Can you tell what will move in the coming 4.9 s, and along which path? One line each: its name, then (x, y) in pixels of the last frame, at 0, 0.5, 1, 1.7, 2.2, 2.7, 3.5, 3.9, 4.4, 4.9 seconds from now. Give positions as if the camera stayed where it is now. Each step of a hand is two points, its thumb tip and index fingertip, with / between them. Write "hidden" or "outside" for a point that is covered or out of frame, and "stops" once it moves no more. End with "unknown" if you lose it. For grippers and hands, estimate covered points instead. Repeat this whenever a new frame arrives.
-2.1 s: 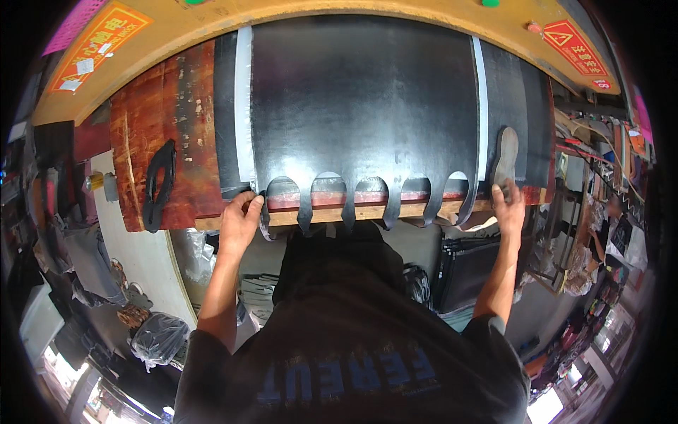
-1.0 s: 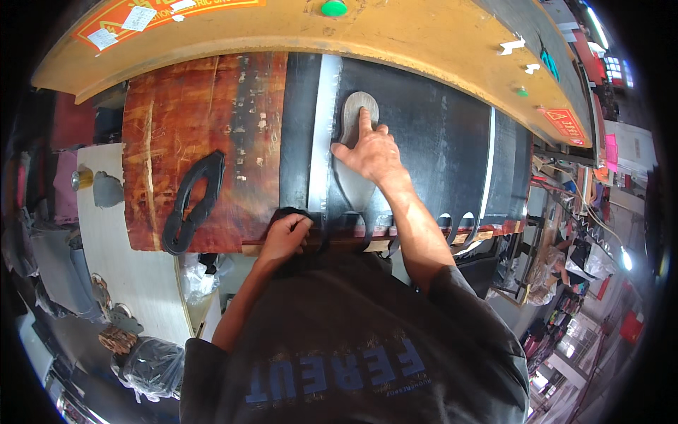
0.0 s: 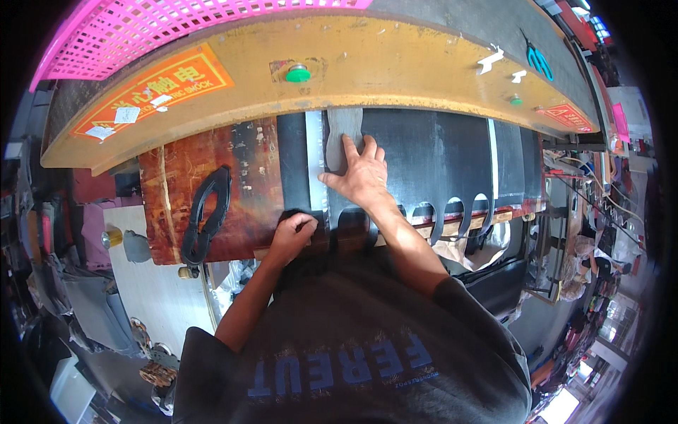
gray sole-shaped cutting die: (343, 132) (346, 144) (344, 182) (344, 182) (344, 182) (344, 182) (344, 182) (350, 144) (385, 147) (377, 113)
black rubber sheet with cutouts: (415, 159) (415, 159) (415, 159) (415, 159) (413, 128) (400, 117) (407, 131) (417, 159) (420, 162) (399, 120)
red-brown sliding cutting board: (323, 175) (323, 175) (323, 175) (323, 175) (323, 150) (327, 124) (335, 146) (344, 179) (344, 182) (364, 136)
left hand: (315, 223)/(315, 225) (318, 234)/(319, 234) (322, 249)/(323, 247) (320, 251)/(324, 250) (308, 204)/(308, 202) (300, 146)/(300, 147) (307, 180)/(301, 188) (318, 236)/(311, 245) (319, 238)/(312, 246) (302, 150)/(293, 161)
right hand: (329, 175)/(351, 136) (332, 186)/(356, 145) (312, 98)/(317, 102) (374, 114)/(367, 118) (380, 140)/(373, 142) (330, 116)/(324, 111) (361, 166)/(372, 147) (347, 191)/(347, 157) (374, 188)/(376, 162) (476, 120)/(480, 115)

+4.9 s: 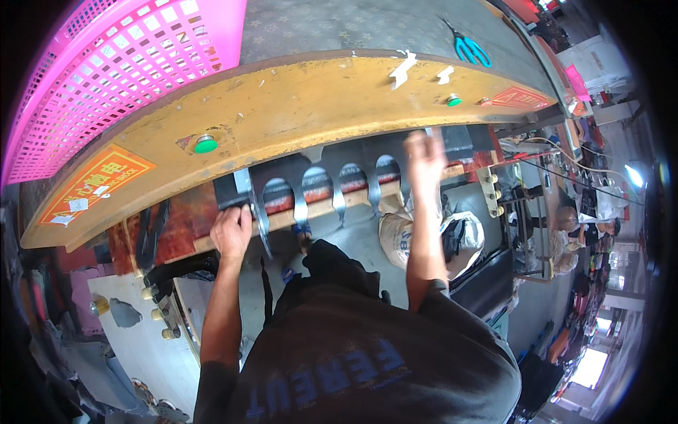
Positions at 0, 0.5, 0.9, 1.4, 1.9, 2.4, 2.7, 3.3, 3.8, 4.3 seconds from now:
gray sole-shaped cutting die: (312, 153) (313, 160) (313, 165) (314, 173) (368, 183) (345, 152) (346, 154) (348, 157) (350, 159) (393, 176)
black rubber sheet with cutouts: (334, 157) (329, 161) (329, 157) (362, 180) (350, 200) (338, 177) (340, 151) (325, 168) (344, 178) (353, 204)
red-brown sliding cutting board: (302, 180) (307, 175) (306, 178) (307, 212) (308, 230) (309, 197) (313, 175) (312, 175) (324, 194) (327, 225)
left hand: (246, 207)/(240, 219) (241, 191)/(236, 206) (241, 194)/(237, 209) (267, 272)/(265, 285) (279, 298)/(278, 309) (255, 242)/(252, 256) (237, 195)/(234, 210) (233, 191)/(229, 206) (251, 247)/(250, 259) (274, 302)/(272, 311)
right hand: (413, 137)/(418, 129) (354, 167)/(355, 163) (352, 173)/(356, 171) (311, 214)/(314, 182) (367, 223)/(368, 201) (347, 168)/(353, 148) (436, 112)/(444, 104) (369, 166)/(371, 162) (370, 189)/(384, 163) (396, 219)/(396, 191)

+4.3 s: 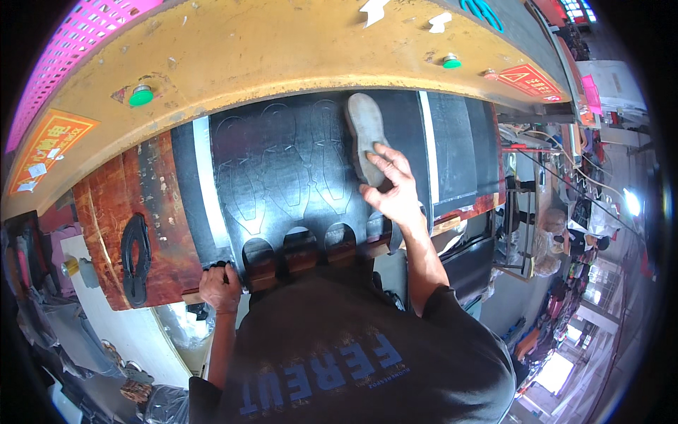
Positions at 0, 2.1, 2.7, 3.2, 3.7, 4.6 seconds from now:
gray sole-shaped cutting die: (369, 138) (361, 106) (407, 127) (402, 99) stops
black rubber sheet with cutouts: (318, 164) (314, 138) (318, 156) (318, 127) (315, 108) (320, 121)
red-brown sliding cutting board: (286, 185) (284, 154) (284, 172) (280, 151) (288, 129) (288, 152)
left hand: (228, 264)/(226, 275) (214, 224)/(212, 231) (227, 259)/(225, 266) (206, 198)/(202, 210) (189, 142)/(185, 153) (195, 187)/(192, 195)
right hand: (367, 187)/(370, 155) (348, 133)/(373, 103) (401, 165)/(409, 141) (383, 130)/(387, 116) (409, 90)/(426, 79) (395, 143)/(395, 142)

